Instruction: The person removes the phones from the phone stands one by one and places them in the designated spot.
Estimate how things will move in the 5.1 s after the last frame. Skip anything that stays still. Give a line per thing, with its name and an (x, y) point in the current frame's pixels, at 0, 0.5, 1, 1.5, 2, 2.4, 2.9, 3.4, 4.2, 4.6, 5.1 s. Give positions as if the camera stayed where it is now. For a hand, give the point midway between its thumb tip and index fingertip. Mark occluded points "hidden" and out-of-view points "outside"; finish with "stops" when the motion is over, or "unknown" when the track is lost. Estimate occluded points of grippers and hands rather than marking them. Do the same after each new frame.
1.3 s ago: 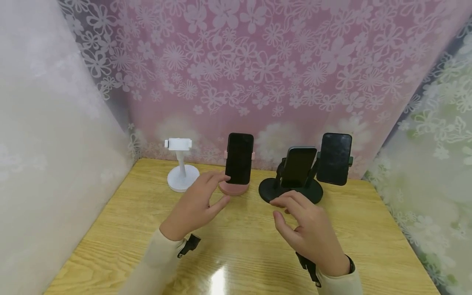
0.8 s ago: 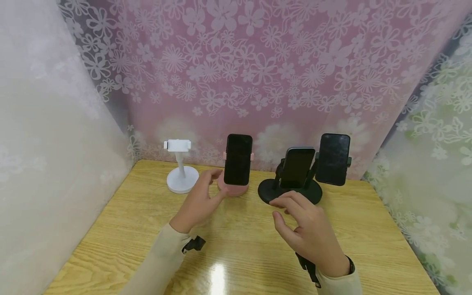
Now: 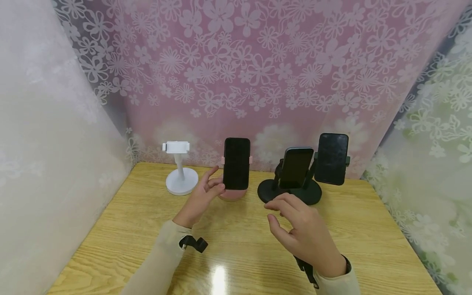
pink phone stand: (232, 193) (224, 211) (210, 229) (200, 245) (216, 242) (221, 242) (224, 240) (224, 241) (225, 243) (225, 247) (227, 249)
black smartphone: (236, 163) (230, 180) (231, 199) (232, 218) (245, 223) (247, 226) (246, 229) (246, 230) (248, 232) (250, 233) (252, 233)
left hand: (226, 175) (224, 182) (223, 198) (224, 208) (235, 215) (238, 222) (240, 220) (240, 218) (237, 224) (238, 228) (242, 228)
right hand: (271, 212) (270, 213) (271, 214) (270, 214) (276, 216) (276, 220) (273, 224) (264, 227) (266, 227) (269, 226) (273, 227)

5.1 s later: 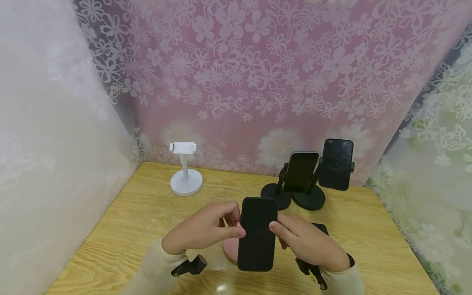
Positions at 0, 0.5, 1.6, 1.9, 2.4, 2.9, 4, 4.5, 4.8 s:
black smartphone: (257, 234) (258, 233) (254, 239) (251, 244) (251, 247) stops
right hand: (277, 229) (280, 230) (261, 199) (249, 202) (247, 202) (248, 211) (251, 208) stops

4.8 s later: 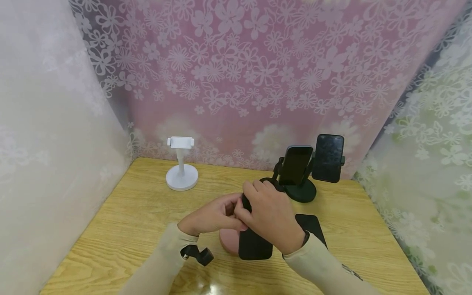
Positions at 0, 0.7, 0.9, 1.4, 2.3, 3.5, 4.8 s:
pink phone stand: (231, 239) (231, 239) (231, 239) (233, 235) (242, 227) stops
black smartphone: (254, 238) (254, 236) (255, 236) (253, 236) (279, 261) (288, 252) (288, 254)
left hand: (254, 218) (249, 221) (249, 220) (249, 211) stops
right hand: (251, 200) (252, 202) (251, 202) (253, 205) (283, 238) (277, 226) (278, 228)

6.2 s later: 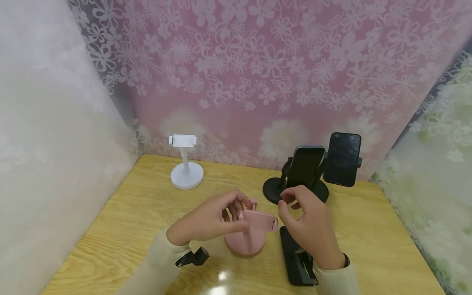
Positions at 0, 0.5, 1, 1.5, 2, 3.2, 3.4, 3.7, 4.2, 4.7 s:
pink phone stand: (249, 232) (254, 229) (246, 208) (240, 181) (234, 170) (235, 162) stops
left hand: (256, 216) (266, 214) (261, 186) (253, 161) (245, 150) (239, 168) (239, 175) (237, 175) (231, 178) (230, 180)
right hand: (286, 199) (299, 191) (308, 187) (307, 189) (303, 190) (309, 180) (317, 175) (320, 172) (319, 168) (315, 168)

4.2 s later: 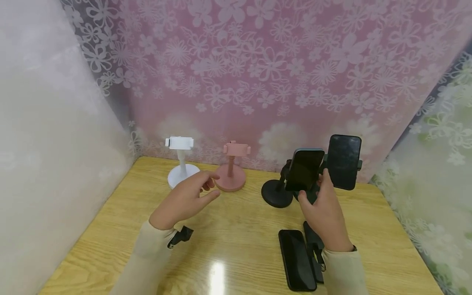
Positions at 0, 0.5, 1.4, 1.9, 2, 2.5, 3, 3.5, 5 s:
black phone stand: (280, 188) (278, 188) (278, 192) (280, 200) (280, 200) (280, 201) (280, 205) (279, 211) (250, 244)
blue-edged smartphone: (305, 170) (304, 170) (299, 173) (291, 174) (291, 174) (293, 175) (295, 174) (296, 175) (259, 205)
left hand: (225, 185) (224, 187) (224, 188) (225, 191) (225, 191) (226, 192) (226, 192) (226, 192) (228, 201)
right hand: (318, 177) (314, 176) (311, 176) (303, 181) (303, 181) (305, 181) (308, 179) (310, 179) (276, 203)

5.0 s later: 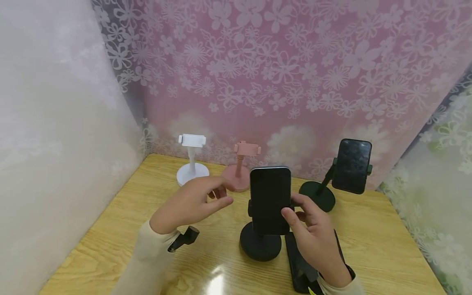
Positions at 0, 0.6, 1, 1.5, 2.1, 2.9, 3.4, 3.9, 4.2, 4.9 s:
black phone stand: (260, 240) (229, 241) (222, 233) (224, 236) (225, 245) (222, 247) (220, 246) (227, 238) stops
blue-edged smartphone: (271, 201) (249, 210) (245, 220) (248, 222) (249, 220) (249, 221) (245, 222) (248, 211) stops
left hand: (239, 197) (236, 195) (237, 195) (232, 212) (237, 232) (236, 227) (230, 227) (235, 217) (241, 218) (236, 222)
right hand: (287, 201) (265, 208) (259, 216) (260, 217) (262, 218) (261, 219) (258, 223) (259, 214) (259, 211) (269, 203)

